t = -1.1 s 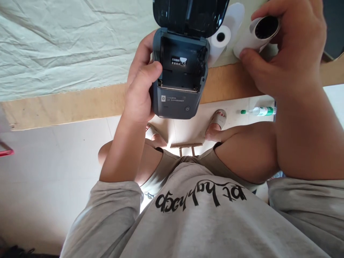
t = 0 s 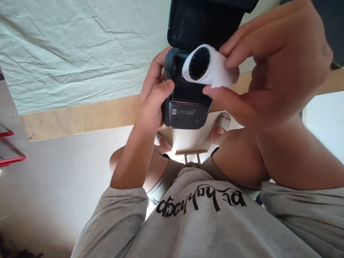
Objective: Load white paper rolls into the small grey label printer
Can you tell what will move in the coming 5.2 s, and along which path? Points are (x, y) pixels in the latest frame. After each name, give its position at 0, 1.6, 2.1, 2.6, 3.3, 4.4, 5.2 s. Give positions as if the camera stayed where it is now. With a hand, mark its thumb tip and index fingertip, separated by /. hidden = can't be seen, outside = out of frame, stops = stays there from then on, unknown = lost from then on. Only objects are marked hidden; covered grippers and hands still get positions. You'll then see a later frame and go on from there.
grey label printer: (188, 87) (192, 90) (191, 92) (190, 87) (189, 89) (193, 93) (193, 87)
white paper roll with wide black core: (210, 67) (193, 113) (188, 114) (187, 106) (193, 87) (191, 96) hidden
right hand: (211, 92)/(221, 67) (211, 97)/(211, 61) (200, 104)/(200, 68) (204, 100)/(206, 74) unknown

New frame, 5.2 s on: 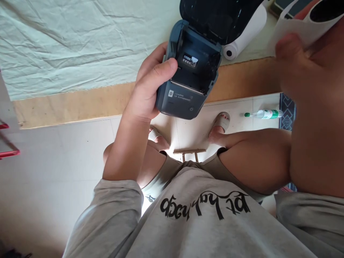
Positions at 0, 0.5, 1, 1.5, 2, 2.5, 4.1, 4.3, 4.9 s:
grey label printer: (191, 68) (191, 67) (190, 71) (190, 76) (190, 76) (191, 69) (190, 67) (190, 74) (188, 72)
white paper roll with narrow core: (243, 36) (243, 36) (243, 36) (243, 36) (243, 36) (243, 36) hidden (214, 50) (192, 56)
left hand: (175, 54)/(191, 51) (178, 52)/(197, 49) (179, 52)/(199, 55) (177, 51)/(185, 63) (180, 54)/(185, 63) (180, 54)/(191, 56) (169, 50)/(185, 54) (177, 54)/(189, 60) (170, 50)/(184, 59)

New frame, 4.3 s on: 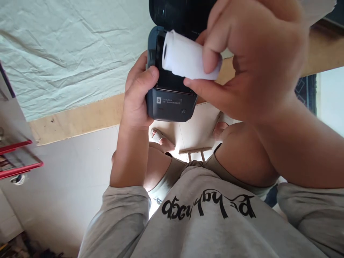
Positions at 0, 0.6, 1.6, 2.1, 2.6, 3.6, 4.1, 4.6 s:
grey label printer: (175, 80) (173, 78) (176, 79) (175, 71) (181, 69) (175, 86) (177, 89) (183, 88)
white paper roll with narrow core: (189, 57) (175, 62) (176, 74) (174, 82) (178, 89) (172, 112) (173, 116) (179, 111)
left hand: (157, 65)/(172, 67) (149, 62)/(168, 66) (142, 74)/(167, 63) (168, 100)/(160, 36) (163, 113)/(158, 33) (164, 105)/(172, 66) (169, 105)/(173, 67) (135, 112)/(160, 48)
right hand: (206, 74)/(207, 65) (185, 69)/(187, 64) (197, 65)/(179, 48) (182, 104)/(174, 101) (253, 26)/outside (184, 101)/(182, 45) (188, 104)/(186, 44) (190, 97)/(188, 42)

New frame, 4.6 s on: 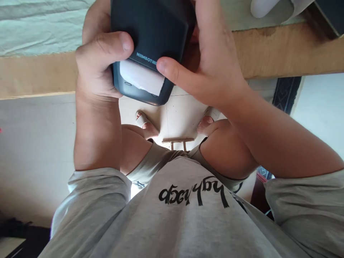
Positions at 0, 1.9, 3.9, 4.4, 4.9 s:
grey label printer: (150, 47) (141, 22) (137, 19) (139, 22) (141, 36)
white paper roll with wide black core: (269, 7) hidden outside outside outside
white paper roll with narrow core: (142, 77) (148, 27) outside hidden hidden
right hand: (158, 61)/outside outside (265, 13)/outside unknown

